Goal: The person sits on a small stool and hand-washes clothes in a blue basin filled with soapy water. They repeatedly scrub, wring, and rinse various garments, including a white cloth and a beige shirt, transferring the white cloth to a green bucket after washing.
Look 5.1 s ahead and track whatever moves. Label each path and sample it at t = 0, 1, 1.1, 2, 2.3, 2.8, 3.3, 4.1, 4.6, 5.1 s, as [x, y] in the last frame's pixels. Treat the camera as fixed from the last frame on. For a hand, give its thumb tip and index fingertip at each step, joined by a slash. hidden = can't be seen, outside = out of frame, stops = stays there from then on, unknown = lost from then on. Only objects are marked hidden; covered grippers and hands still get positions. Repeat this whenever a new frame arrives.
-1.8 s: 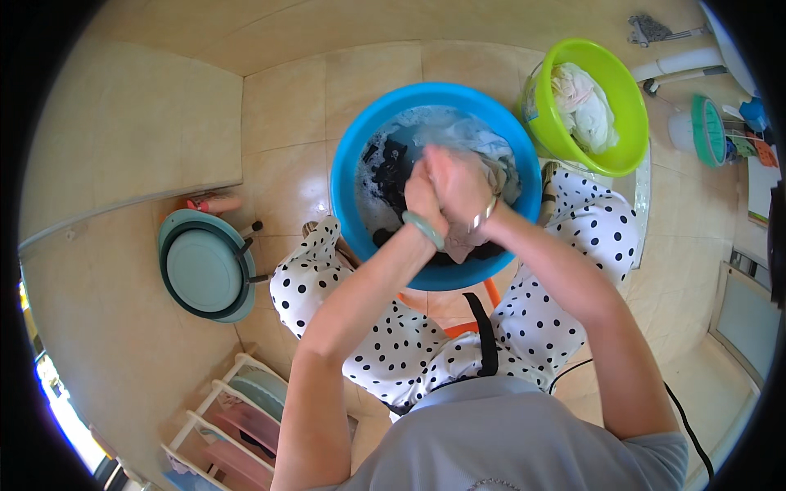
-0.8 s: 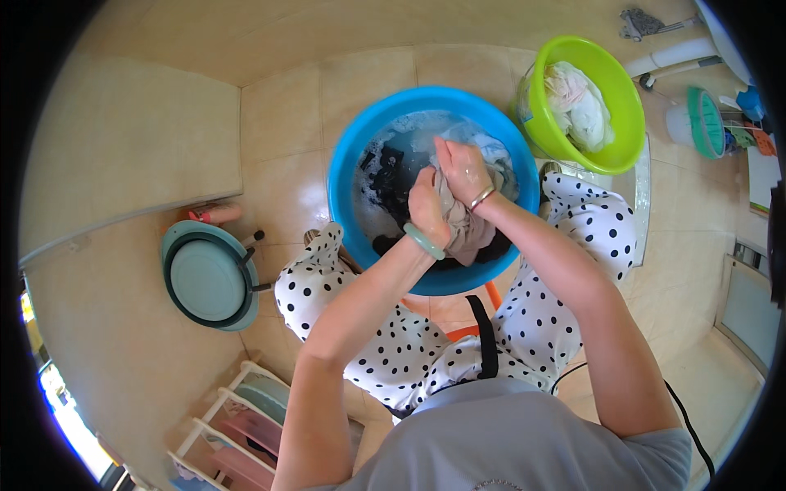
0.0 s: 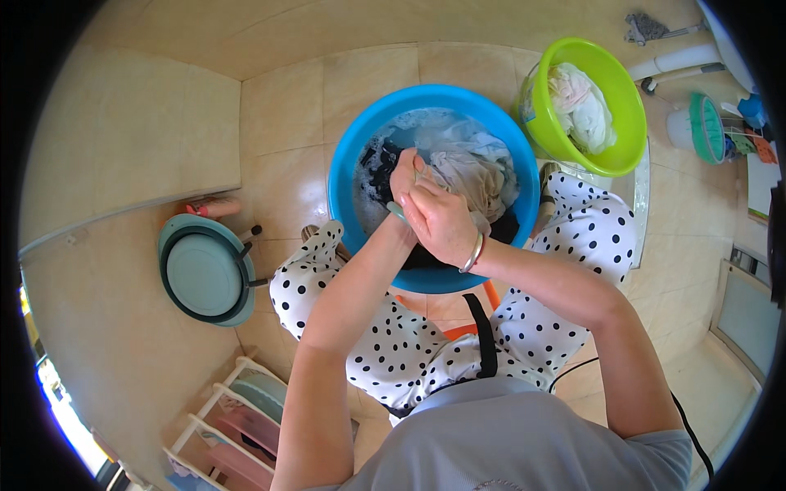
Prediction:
beige garment: [467, 185] [472, 212] [466, 212] [439, 168] [464, 177] [470, 183] [464, 186] [465, 204] [480, 187] [474, 186]
left hand: [413, 156]/[419, 168] [436, 155]/[442, 169] [432, 156]/[441, 168] [386, 126]/[396, 107] [415, 123]/[433, 118] [425, 157]/[445, 154] [420, 175]/[434, 162] [441, 172]/[457, 164] [436, 176]/[453, 167] [426, 166]/[444, 165]
right hand: [411, 190]/[418, 190] [431, 167]/[437, 160] [442, 158]/[446, 155] [476, 146]/[473, 121] [404, 245]/[404, 229] [412, 187]/[422, 194] [398, 201]/[411, 206] [429, 163]/[438, 170] [423, 177]/[432, 184] [409, 198]/[415, 194]

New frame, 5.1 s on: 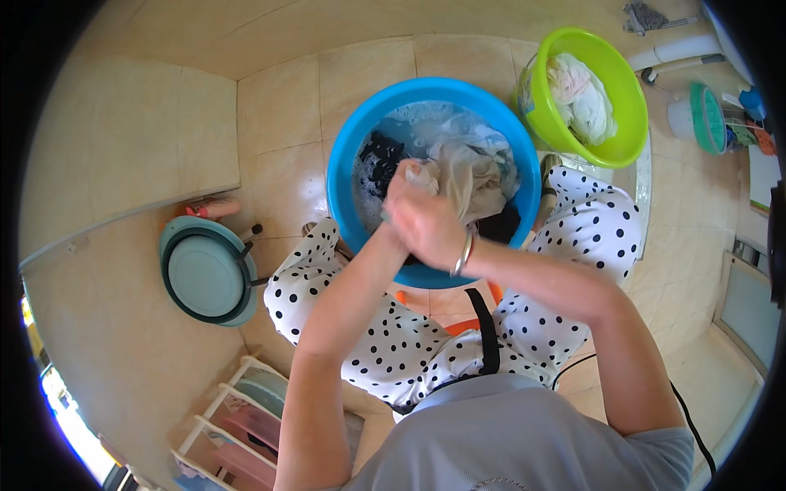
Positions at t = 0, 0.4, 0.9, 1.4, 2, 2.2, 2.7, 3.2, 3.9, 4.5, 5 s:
beige garment: [464, 182] [454, 201] [437, 195] [438, 166] [461, 183] [437, 199] [437, 205] [435, 180] [431, 195] [429, 177] [456, 182]
left hand: [414, 164]/[432, 162] [435, 176]/[433, 173] [415, 169]/[409, 156] [398, 165]/[401, 122] [395, 148]/[422, 148] [416, 168]/[432, 166] [411, 181]/[441, 179] [415, 173]/[432, 161] [413, 186]/[424, 175] [354, 167]/[361, 153] [428, 199]/[425, 161]
right hand: [398, 198]/[404, 193] [453, 142]/[452, 151] [454, 179]/[445, 152] [408, 226]/[377, 190] [404, 183]/[412, 185] [416, 165]/[421, 174] [424, 166]/[436, 174] [474, 132]/[480, 118] [473, 185]/[461, 179] [513, 115]/[505, 106] [505, 131]/[476, 119]

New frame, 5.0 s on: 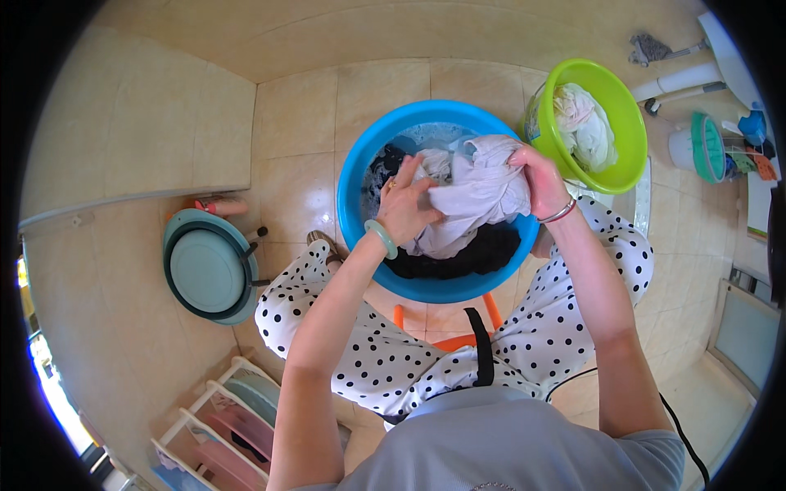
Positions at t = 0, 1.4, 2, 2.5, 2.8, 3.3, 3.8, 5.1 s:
beige garment: [464, 199] [440, 193] [442, 204] [438, 182] [439, 190] [426, 182] [427, 194] [439, 188]
left hand: [436, 214]/[436, 178] [421, 177]/[439, 187] [440, 206]/[441, 171] [390, 154]/[400, 135] [414, 142]/[437, 143] [422, 164]/[443, 174] [385, 161]/[386, 143] [396, 148]/[420, 160]
right hand: [513, 154]/[488, 141] [416, 220]/[423, 218] [449, 207]/[446, 161] [485, 174]/[470, 151] [418, 246]/[412, 242] [420, 191]/[428, 192] [488, 124]/[485, 135] [414, 215]/[411, 199]

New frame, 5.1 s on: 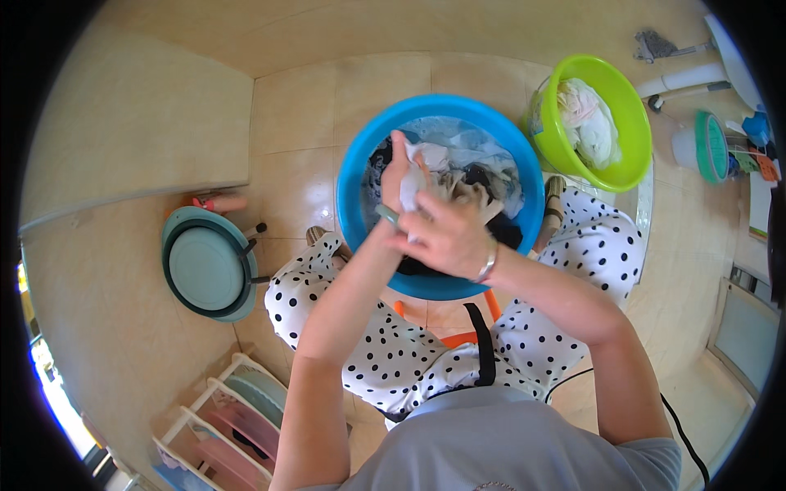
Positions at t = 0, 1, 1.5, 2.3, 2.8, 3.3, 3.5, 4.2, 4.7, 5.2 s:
beige garment: [442, 184] [430, 189] [441, 198] [442, 185] [420, 191] [417, 193] [428, 192] [432, 191] [415, 188] [412, 188]
left hand: [399, 142]/[423, 155] [426, 185]/[449, 180] [449, 207]/[444, 187] [417, 171]/[408, 159] [419, 172]/[441, 174] [436, 199]/[452, 192] [437, 184]/[454, 181] [432, 186]/[409, 151] [427, 169]/[443, 164] [438, 189]/[440, 188]
right hand: [417, 212]/[414, 195] [429, 192]/[436, 191] [462, 188]/[443, 166] [488, 168]/[472, 133] [413, 225]/[420, 219] [426, 206]/[435, 209] [468, 159]/[473, 156] [456, 215]/[455, 185] [419, 249]/[416, 229] [421, 208]/[433, 211]

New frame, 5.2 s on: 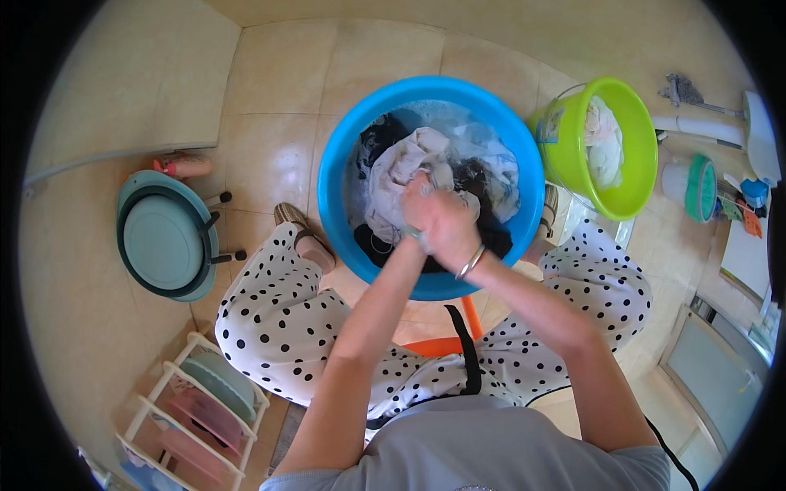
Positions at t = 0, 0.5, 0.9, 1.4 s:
beige garment: [408, 179] [423, 184] [428, 216] [415, 176]
left hand: [436, 183]/[435, 181] [409, 130]/[407, 130] [413, 159]/[410, 162] [412, 154]/[428, 148]
right hand: [420, 206]/[431, 211] [460, 117]/[468, 107] [440, 149]/[439, 141] [406, 174]/[411, 176]

